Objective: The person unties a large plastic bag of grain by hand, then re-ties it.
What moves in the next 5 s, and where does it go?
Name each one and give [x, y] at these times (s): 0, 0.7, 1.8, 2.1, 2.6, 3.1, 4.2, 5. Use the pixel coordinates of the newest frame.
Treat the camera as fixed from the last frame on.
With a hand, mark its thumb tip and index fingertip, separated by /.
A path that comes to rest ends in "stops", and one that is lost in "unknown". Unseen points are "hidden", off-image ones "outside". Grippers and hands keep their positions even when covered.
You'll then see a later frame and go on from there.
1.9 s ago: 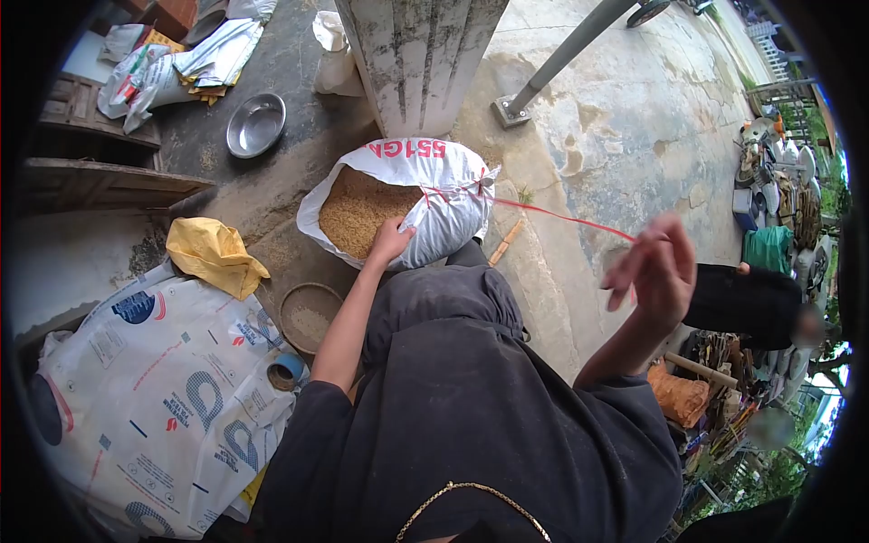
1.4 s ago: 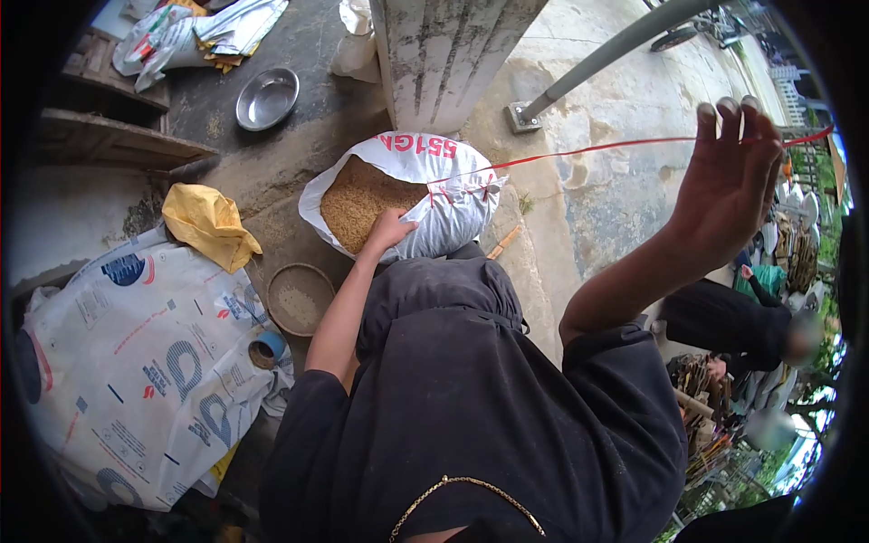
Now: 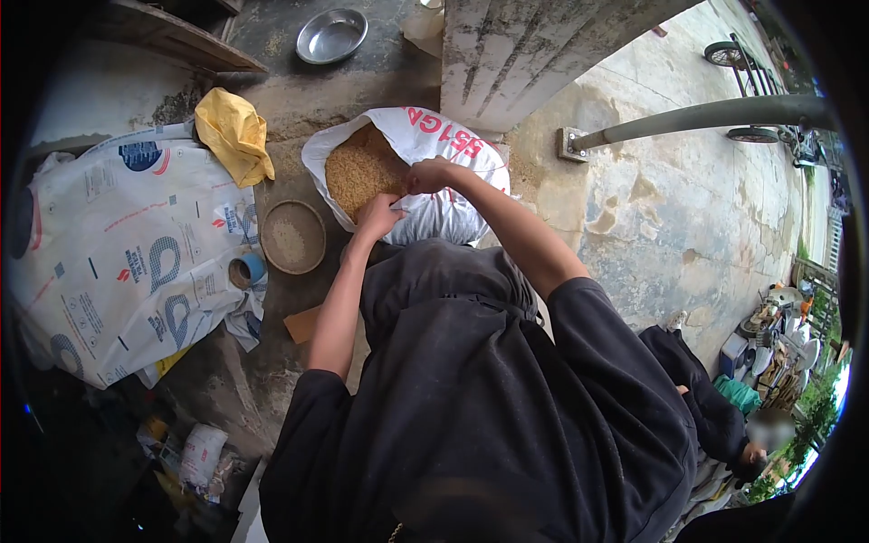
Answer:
red plastic string: [455, 204] [468, 186] [472, 174] [472, 174] [466, 175] stops
left hand: [405, 214]/[400, 203] [419, 229]/[405, 228] [408, 233]/[406, 231] [407, 234]/[405, 231] [407, 234]/[405, 231] [412, 226]/[403, 226] stops
right hand: [414, 192]/[410, 190] [412, 205]/[413, 203] [423, 216]/[424, 216] [423, 221]/[424, 218] [422, 212]/[420, 212] [417, 215]/[419, 213] [419, 219]/[423, 218] [415, 226]/[416, 220]

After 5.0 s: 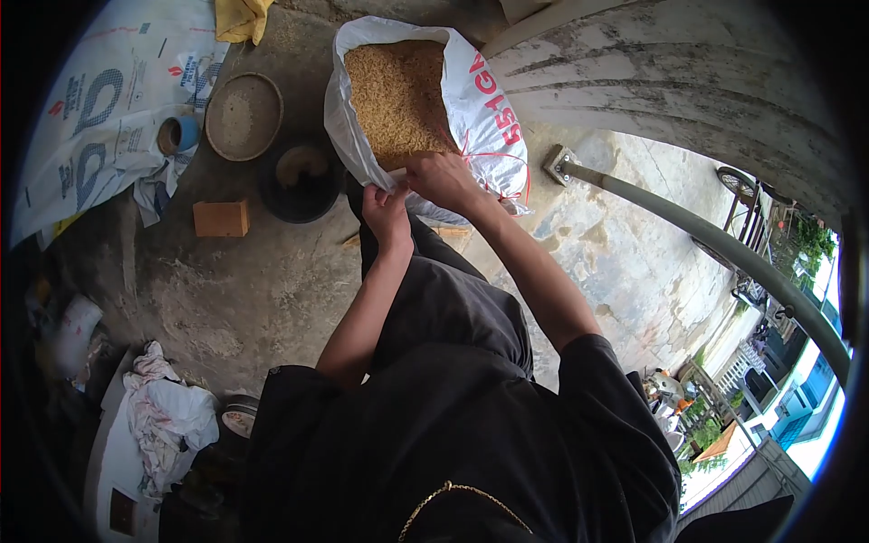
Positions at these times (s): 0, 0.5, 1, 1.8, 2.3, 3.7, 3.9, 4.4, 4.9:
left hand: [407, 181]/[393, 179] [407, 181]/[392, 177] [393, 185]/[390, 177] [408, 172]/[397, 155] [410, 158]/[394, 161] [405, 178]/[380, 172] stops
right hand: [412, 181]/[415, 174] [412, 180]/[421, 176] [414, 174]/[415, 170] [418, 157]/[404, 156] [421, 171]/[422, 167] stops

